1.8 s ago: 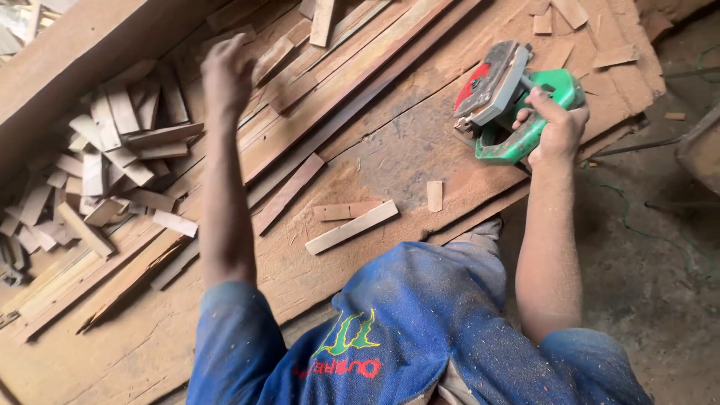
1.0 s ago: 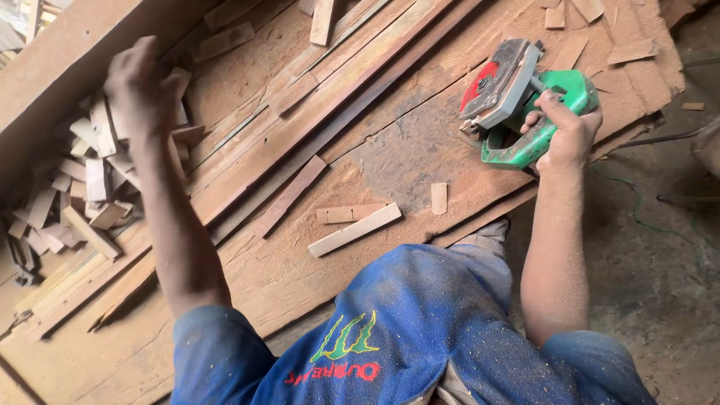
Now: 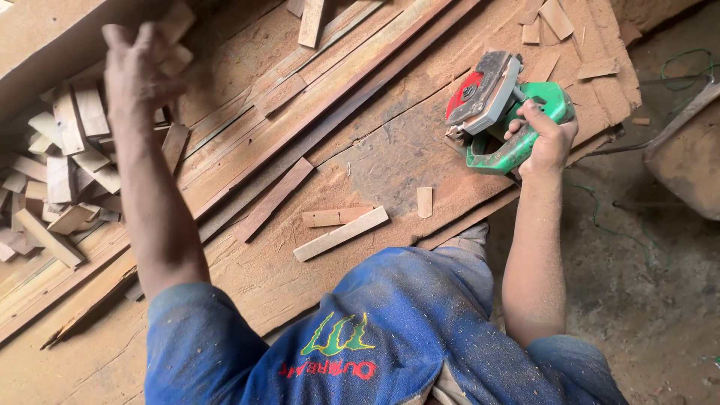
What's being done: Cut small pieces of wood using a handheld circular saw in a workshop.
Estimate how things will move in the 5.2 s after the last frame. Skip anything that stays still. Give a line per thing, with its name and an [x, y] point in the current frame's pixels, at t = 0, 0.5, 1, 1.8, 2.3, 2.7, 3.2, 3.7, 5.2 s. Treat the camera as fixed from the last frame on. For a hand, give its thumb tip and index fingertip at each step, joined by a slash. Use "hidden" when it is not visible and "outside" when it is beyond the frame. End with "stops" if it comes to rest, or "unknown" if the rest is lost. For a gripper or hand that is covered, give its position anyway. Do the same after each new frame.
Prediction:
green circular saw with red blade: [504, 113] [494, 108] [513, 93] [526, 100] [558, 89] [575, 76] [548, 77] [527, 90] [520, 84]
long pale wood strip: [253, 150] [253, 150] [253, 150] [253, 150] [253, 150] [253, 150] [253, 150] [253, 150] [183, 130]
long reddish wood strip: [309, 137] [309, 137] [309, 137] [309, 137] [309, 137] [309, 137] [309, 137] [272, 105] [279, 163]
short pinkish wood slat: [280, 94] [262, 63] [152, 91] hidden hidden hidden hidden hidden hidden
left hand: [148, 28]/[128, 31] [264, 75]/[264, 63] [145, 82]/[143, 80] [226, 28]/outside unknown
right hand: [529, 101]/[534, 99] [533, 92]/[531, 92] [553, 71]/[548, 81] [548, 97]/[549, 101] [592, 88]/[585, 95] [605, 74]/[598, 85] [570, 76]/[572, 80] [542, 81]/[541, 86] [534, 76]/[533, 85]

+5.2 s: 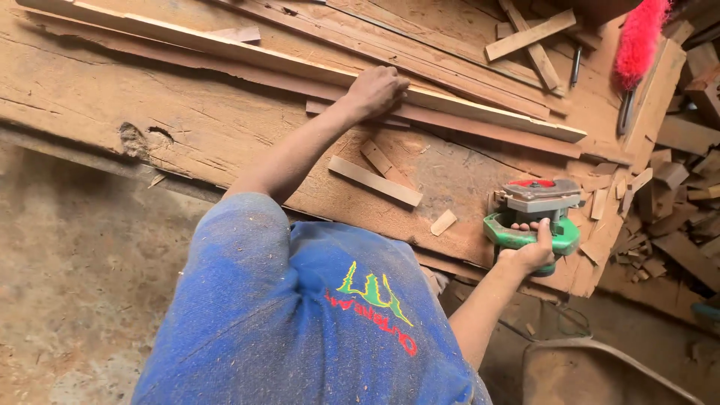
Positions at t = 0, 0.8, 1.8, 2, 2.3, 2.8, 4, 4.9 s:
green circular saw with red blade: [534, 219] [502, 224] [508, 241] [508, 252] [495, 248] [483, 243] stops
long pale wood strip: [298, 68] [381, 150] [415, 235] [422, 248] [447, 260] [459, 271] [431, 272] [377, 265]
left hand: [407, 94]/[394, 92] [340, 162]/[348, 135] [347, 233]/[359, 215] [352, 240]/[361, 225] [368, 250]/[379, 230] [376, 257]/[380, 232] [353, 263]/[360, 232] [306, 266]/[315, 237]
right hand: [547, 221]/[541, 226] [505, 226]/[517, 230] [506, 276]/[508, 270] [502, 285]/[504, 279] [495, 282]/[491, 275] [484, 274]/[481, 269] [477, 272]/[473, 273] [475, 269]/[473, 269]

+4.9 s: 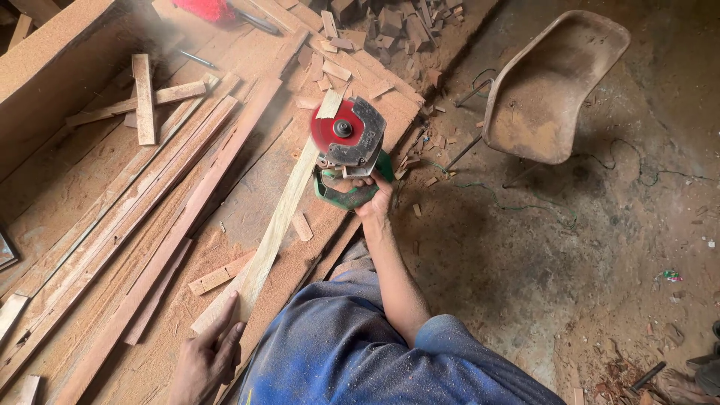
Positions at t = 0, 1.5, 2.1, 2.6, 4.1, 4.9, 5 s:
green circular saw with red blade: [350, 150] [356, 163] [358, 164] [354, 160] [345, 163] stops
long pale wood strip: [253, 281] [246, 296] [260, 262] [261, 262] [253, 283] [244, 307] [242, 310]
left hand: [244, 325]/[235, 300] [235, 321]/[234, 303] [243, 289]/[243, 268] [250, 292]/[246, 272] [243, 315]/[235, 293] [226, 359]/[221, 340] [222, 367]/[216, 343]
right hand: [373, 170]/[374, 170] [381, 183]/[379, 182] [381, 184]/[379, 186] [376, 181]/[377, 185] [368, 184]/[369, 187] stops

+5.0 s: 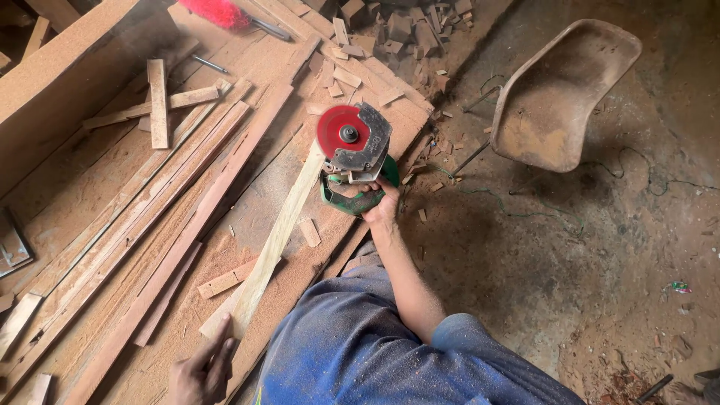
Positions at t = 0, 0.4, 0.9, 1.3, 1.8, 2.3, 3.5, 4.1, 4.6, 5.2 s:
green circular saw with red blade: [357, 156] [352, 158] [354, 152] [367, 143] [413, 102] [415, 87] [365, 139] [371, 147] [366, 144] [384, 136]
long pale wood strip: [253, 292] [269, 268] [256, 287] [194, 291] [111, 334] [111, 334] [194, 223] [187, 224] [184, 227] [183, 219]
left hand: [232, 345]/[228, 322] [256, 303]/[250, 280] [241, 333]/[237, 310] [184, 321]/[177, 295] unknown
right hand: [379, 176]/[380, 177] [375, 177]/[378, 178] [378, 172]/[380, 175] [391, 163]/[391, 162] [432, 129]/[432, 130] [438, 120]/[438, 122] [395, 147]/[397, 121] [397, 152]/[402, 126] [394, 147]/[397, 123] [410, 139]/[414, 115]

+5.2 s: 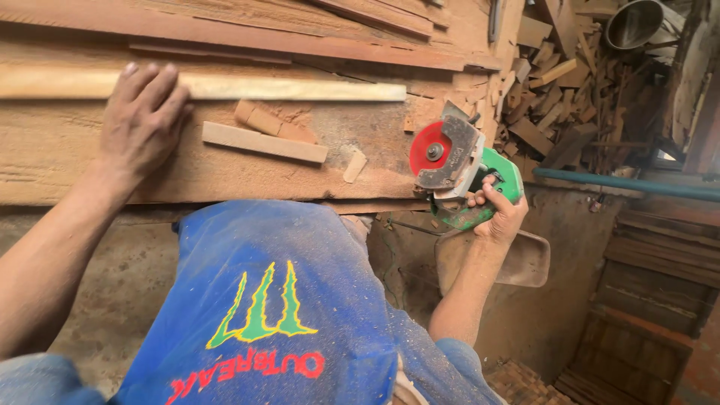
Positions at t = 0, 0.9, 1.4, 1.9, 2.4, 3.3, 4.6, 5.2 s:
green circular saw with red blade: [461, 166] [426, 161] [423, 160] [434, 139] [437, 153] [407, 151] [362, 152] [353, 153]
long pale wood strip: [180, 85] [198, 101] [200, 97] [190, 108] [205, 84] [316, 193] [318, 191] [288, 214]
left hand: [188, 108]/[179, 85] [173, 126]/[191, 94] [173, 124]/[191, 88] [172, 134]/[182, 101] [190, 117]/[175, 83] [312, 200]/[316, 175] [325, 210]/[319, 178] [301, 242]/[289, 207]
right hand: [486, 184]/[496, 170] [448, 174]/[461, 150] [444, 172]/[455, 151] [464, 158]/[468, 149] [446, 184]/[442, 182] [417, 181]/[412, 174] [373, 180]/[369, 179] [367, 180]/[364, 179]

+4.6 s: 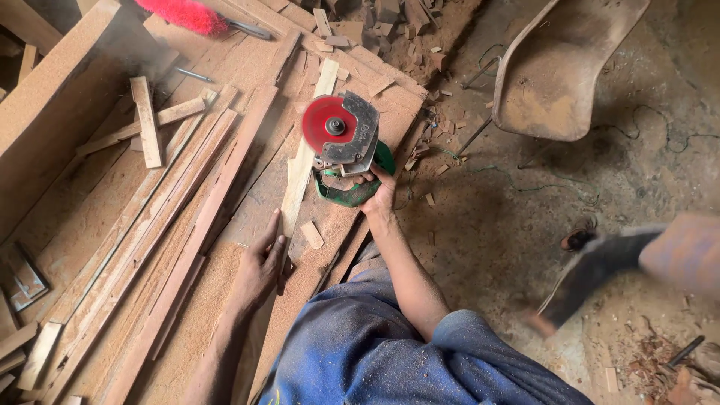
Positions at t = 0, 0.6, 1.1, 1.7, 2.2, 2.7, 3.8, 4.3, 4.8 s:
green circular saw with red blade: [347, 146] [334, 155] [331, 158] [360, 137] [351, 151] [342, 150] [414, 81] [363, 109] [364, 120]
long pale wood strip: [288, 219] [284, 247] [283, 267] [215, 271] [188, 221] [202, 207] hidden hidden hidden
left hand: [285, 238]/[279, 211] [284, 271]/[274, 245] [285, 292]/[270, 269] [201, 294]/[207, 275] [181, 231]/[194, 214] [203, 205]/[216, 186] unknown
right hand: [373, 164]/[373, 163] [364, 169]/[365, 168] [366, 169]/[366, 169] [390, 157]/[386, 156] [381, 157]/[380, 128] [366, 155]/[370, 125] [446, 105]/[441, 101] [399, 121]/[393, 120] [396, 138]/[392, 135]

